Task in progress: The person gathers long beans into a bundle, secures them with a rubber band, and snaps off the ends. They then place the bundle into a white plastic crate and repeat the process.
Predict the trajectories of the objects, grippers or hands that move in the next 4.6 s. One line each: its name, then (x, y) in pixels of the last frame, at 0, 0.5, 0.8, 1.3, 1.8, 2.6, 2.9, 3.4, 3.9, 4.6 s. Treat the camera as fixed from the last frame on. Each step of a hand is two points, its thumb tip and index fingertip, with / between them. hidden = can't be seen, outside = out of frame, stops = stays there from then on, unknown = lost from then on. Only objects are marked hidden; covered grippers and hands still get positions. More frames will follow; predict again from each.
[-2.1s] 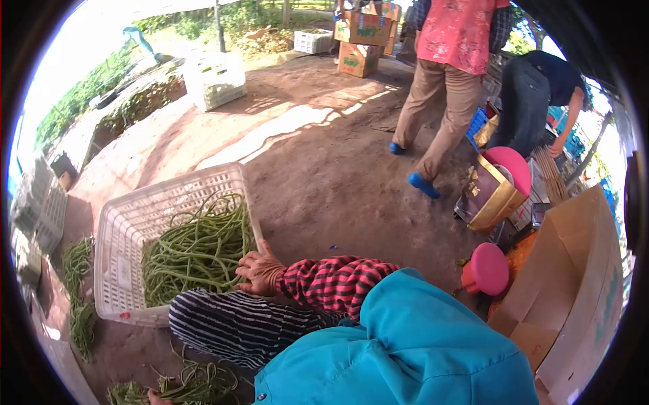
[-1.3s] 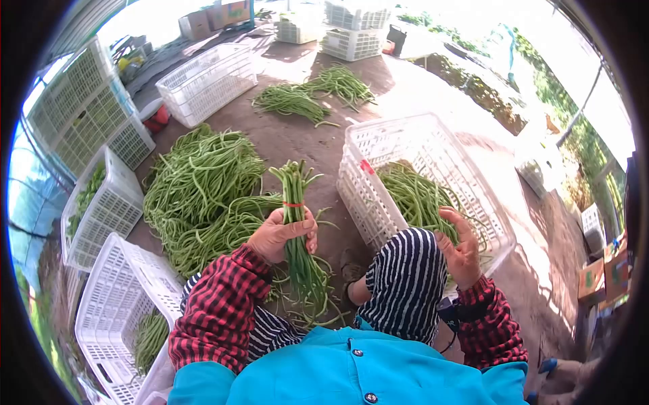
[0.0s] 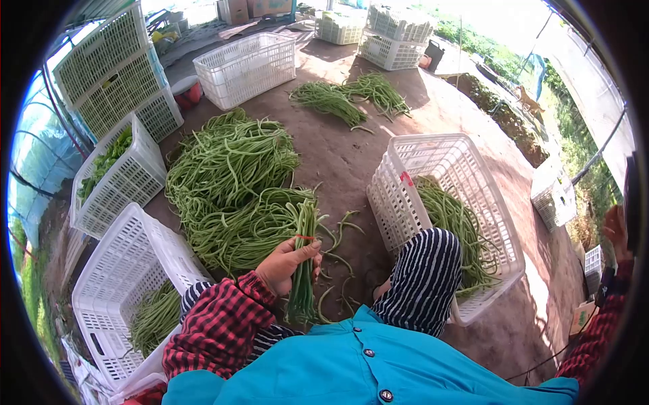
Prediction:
thin banded bundle of long beans: (303, 268) (301, 265) (304, 257) (292, 245) (293, 235) (313, 225) stops
left hand: (316, 243)/(316, 246) (314, 246)/(318, 245) (316, 244)/(319, 242) (311, 235)/(306, 234) (312, 234)/(303, 227) (330, 228)/(324, 213) (322, 221)/(323, 210) (316, 218)/(316, 211) (317, 222)/(312, 216) (323, 230)/(317, 219)
right hand: (620, 214)/(614, 212) (309, 216)/(303, 201) (313, 214)/(313, 203) (316, 219)/(323, 218) (312, 220)/(306, 208) (318, 211)/(322, 203) (323, 195)/(321, 195) (322, 201)/(326, 183) (325, 206)/(325, 197) (316, 212)/(320, 195)

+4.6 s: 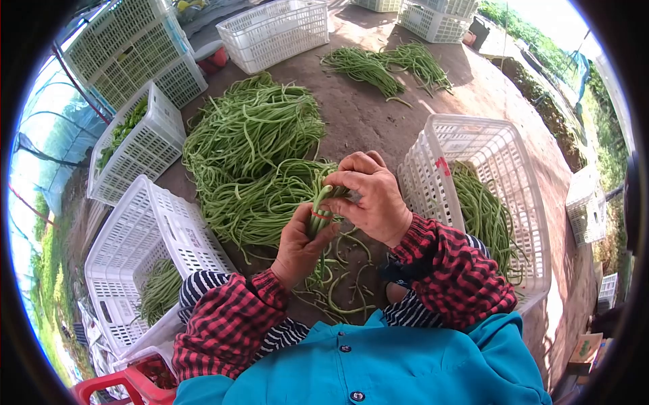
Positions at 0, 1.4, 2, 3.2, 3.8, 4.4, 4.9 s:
thin banded bundle of long beans: (319, 221) (305, 208) (313, 226) (308, 233) (312, 231) (312, 225) (293, 227)
left hand: (336, 226)/(329, 211) (302, 216)/(291, 192) (307, 239)/(329, 227) (289, 212)/(326, 229) (294, 207)/(332, 222) (305, 210)/(326, 223) (227, 168)/(245, 172)
right hand: (327, 205)/(333, 185) (347, 249)/(357, 250) (348, 178)/(334, 162) (338, 206)/(331, 190) (328, 208)/(328, 199) (347, 157)/(334, 169) (306, 216)/(290, 233)

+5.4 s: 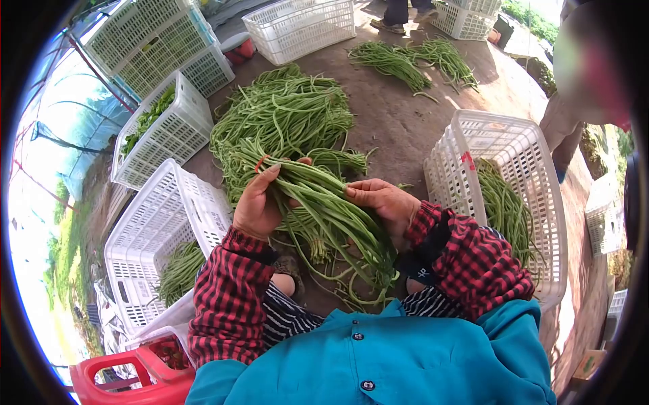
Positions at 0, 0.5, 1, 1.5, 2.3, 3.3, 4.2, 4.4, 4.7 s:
thin banded bundle of long beans: (330, 205) (241, 185) (68, 221) (47, 279) (87, 205) (151, 241) (179, 219) (179, 219) hidden
thick banded bundle of long beans: hidden hidden hidden hidden hidden hidden (292, 126) (292, 126) (301, 115)
left hand: (273, 161)/(298, 159) (195, 131)/(216, 122) (51, 148)/(60, 145) (47, 177)/(56, 173) unknown
right hand: (348, 188)/(334, 197) (338, 214)/(331, 207) (333, 211)/(326, 210) (329, 225)/(324, 221) (338, 242)/(329, 213) (364, 232)/(368, 227) (382, 184)/(382, 176) (385, 176)/(382, 165) (381, 202)/(374, 185)

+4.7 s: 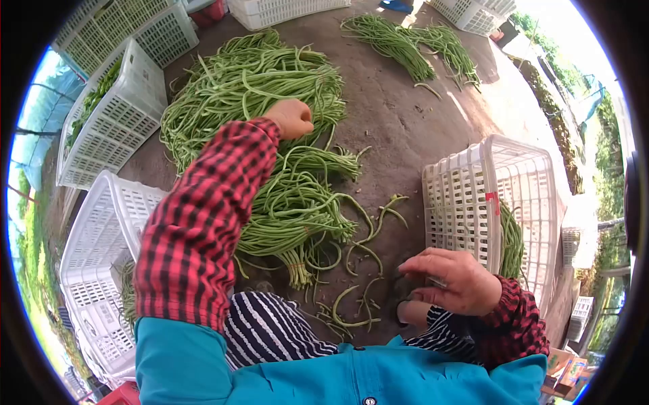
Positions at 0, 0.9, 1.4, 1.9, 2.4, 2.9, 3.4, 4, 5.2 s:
thick banded bundle of long beans: (279, 99) (187, 121) (163, 210) (311, 260) (310, 255) (313, 250) (287, 230) (299, 237) (297, 246)
small bunch of loose long beans: hidden hidden hidden hidden hidden (381, 299) (426, 292) (376, 327) (408, 297)
left hand: (309, 128)/(307, 123) (197, 110)/(188, 68) unknown
right hand: (418, 288)/(411, 262) (398, 319)/(391, 297) (479, 225)/(467, 210) (376, 389)/(352, 298) (389, 328)/(392, 302) (386, 309)/(394, 292) (379, 326)/(383, 305) (356, 335)/(362, 311) (380, 350)/(365, 284)

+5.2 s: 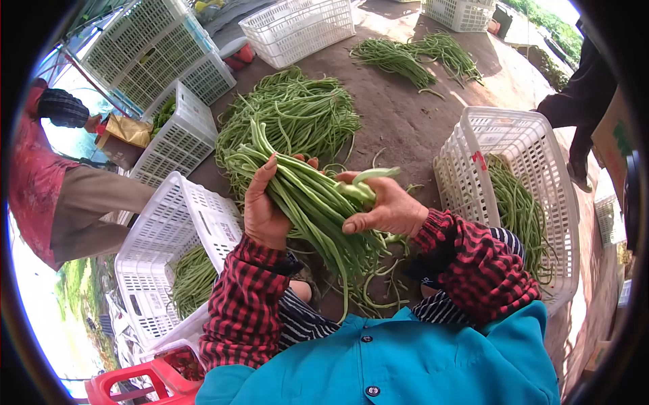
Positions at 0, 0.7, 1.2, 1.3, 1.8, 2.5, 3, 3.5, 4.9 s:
thick banded bundle of long beans: (314, 202) (331, 195) (324, 193) (325, 194) (321, 194) (312, 192) (317, 191) (282, 182) (318, 197)
small bunch of loose long beans: (363, 190) (386, 177) (403, 181) (382, 207) (381, 192) (360, 200) (358, 190) (422, 192) (362, 201)
left hand: (270, 161)/(278, 152) (304, 185)/(312, 163) (300, 197)/(303, 151) (304, 199)/(306, 152) (295, 200)/(291, 149) (291, 194)/(279, 147) (308, 201)/(290, 155) (238, 185)/(244, 158) (301, 199)/(288, 157)
right hand: (345, 224)/(338, 189) (354, 205)/(351, 179) (373, 176)/(372, 159) (355, 205)/(356, 194) (355, 205)/(346, 202) (342, 219)/(342, 201) (335, 206)/(333, 203) (401, 166)/(395, 175) (339, 214)/(328, 211)

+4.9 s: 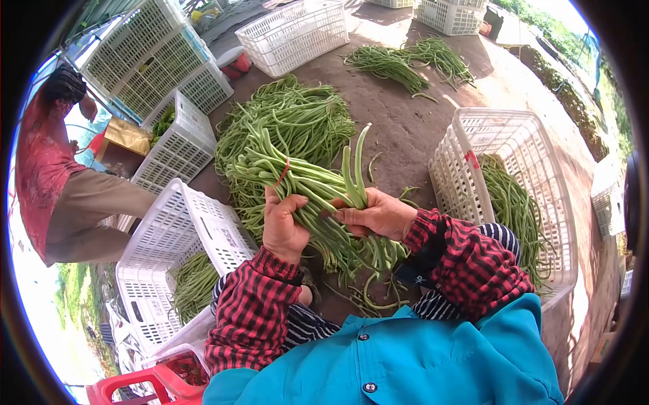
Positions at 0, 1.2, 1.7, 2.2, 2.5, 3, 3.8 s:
thick banded bundle of long beans: (316, 197) (317, 197) (318, 200) (317, 206) (325, 200) (291, 189) (321, 200)
single long bean: hidden hidden hidden hidden (345, 200) (383, 204) (411, 161)
left hand: (301, 201)/(287, 161) (272, 174)/(269, 153) (263, 168)/(279, 156) (302, 181)/(300, 167) (322, 184)/(312, 168) (239, 165)/(254, 156) (253, 166)/(267, 153)

